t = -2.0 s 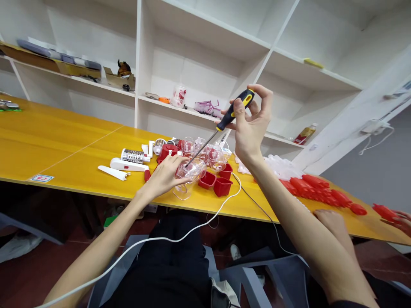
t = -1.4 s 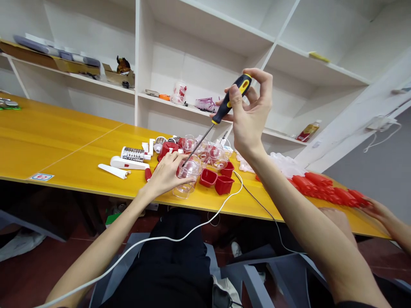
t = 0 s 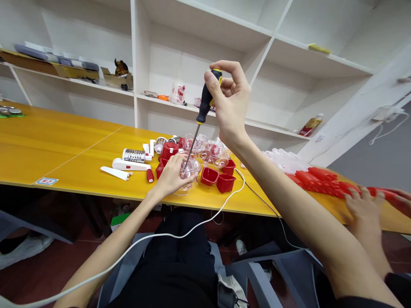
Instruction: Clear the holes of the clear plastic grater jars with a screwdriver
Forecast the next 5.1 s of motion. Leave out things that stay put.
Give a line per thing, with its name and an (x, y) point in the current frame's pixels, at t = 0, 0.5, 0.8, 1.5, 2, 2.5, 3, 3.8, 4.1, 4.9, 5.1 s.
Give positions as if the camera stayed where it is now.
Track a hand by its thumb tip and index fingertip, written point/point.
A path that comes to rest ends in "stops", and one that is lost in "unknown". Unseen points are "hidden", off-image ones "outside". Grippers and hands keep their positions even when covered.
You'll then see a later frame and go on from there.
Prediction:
right hand: (204, 72)/(212, 73) (205, 63)/(210, 71) (220, 59)/(211, 70) (224, 58)/(210, 69) (218, 60)/(208, 68) (214, 66)/(212, 69) (213, 73)/(213, 70) (207, 64)/(211, 72) (214, 65)/(214, 68) (206, 71)/(214, 70) (220, 65)/(215, 71)

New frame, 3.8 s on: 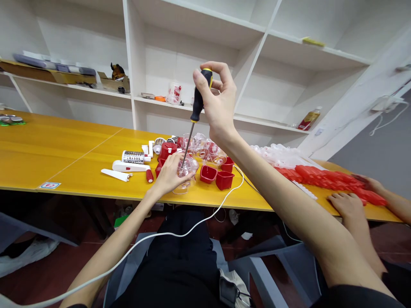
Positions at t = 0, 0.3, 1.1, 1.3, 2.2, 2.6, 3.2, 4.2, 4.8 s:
right hand: (195, 66)/(201, 73) (203, 66)/(203, 69) (196, 72)/(204, 70) (208, 65)/(205, 71) (200, 76)/(203, 71) (193, 72)/(201, 70) (208, 62)/(202, 68) (201, 69)/(203, 69) (194, 73)/(201, 69)

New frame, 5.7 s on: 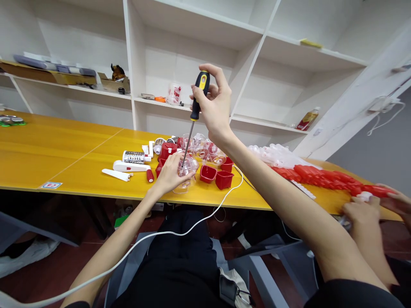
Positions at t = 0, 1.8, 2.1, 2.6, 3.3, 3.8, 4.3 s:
black and yellow screwdriver: (195, 114) (195, 115) (194, 114) (197, 114) (195, 114) (201, 115) (203, 111)
right hand: (190, 79)/(198, 70) (196, 80)/(204, 72) (189, 82)/(201, 73) (191, 83)/(200, 75) (193, 82)/(203, 69) (200, 85)/(211, 76) (206, 79)/(217, 68)

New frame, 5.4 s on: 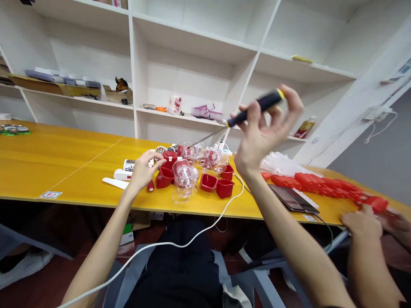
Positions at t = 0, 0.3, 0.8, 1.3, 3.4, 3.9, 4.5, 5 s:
black and yellow screwdriver: (232, 121) (278, 181) (288, 184) (272, 182) (210, 126) stops
clear plastic grater jar: (184, 180) (184, 180) (184, 180) (186, 182) (197, 184) stops
left hand: (167, 160)/(165, 162) (167, 165)/(166, 168) (172, 163)/(172, 161) (193, 182)/(188, 163) (197, 185)/(191, 168) stops
right hand: (268, 115)/(296, 107) (308, 182)/(350, 193) (332, 184)/(357, 189) (307, 181)/(329, 186) (208, 104)/(213, 87) (217, 98)/(220, 86) (223, 90)/(220, 85) (225, 88)/(217, 84)

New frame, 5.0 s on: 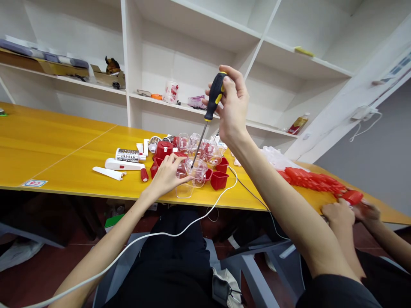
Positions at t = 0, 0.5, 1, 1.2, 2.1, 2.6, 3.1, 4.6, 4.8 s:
right hand: (228, 72)/(218, 69) (229, 66)/(217, 68) (231, 58)/(216, 71) (233, 62)/(218, 64) (223, 73)/(223, 71) (223, 72)/(224, 72) (218, 77)/(224, 73) (221, 75)/(226, 75) (230, 71)/(225, 73)

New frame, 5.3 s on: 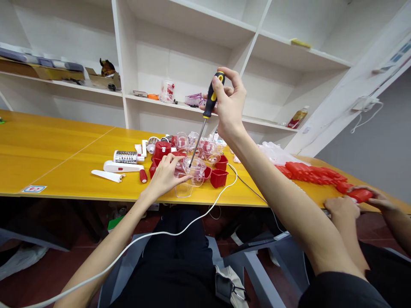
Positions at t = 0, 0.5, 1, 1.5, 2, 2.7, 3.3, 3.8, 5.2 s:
black and yellow screwdriver: (207, 112) (211, 113) (213, 106) (213, 108) (209, 112) (203, 113) stops
right hand: (213, 72)/(218, 72) (218, 77)/(225, 75) (225, 61)/(232, 62) (223, 70)/(230, 68) (217, 73)/(224, 70) (208, 71)/(212, 63) (211, 72)/(216, 68) (206, 75)/(215, 67) (205, 79)/(215, 71)

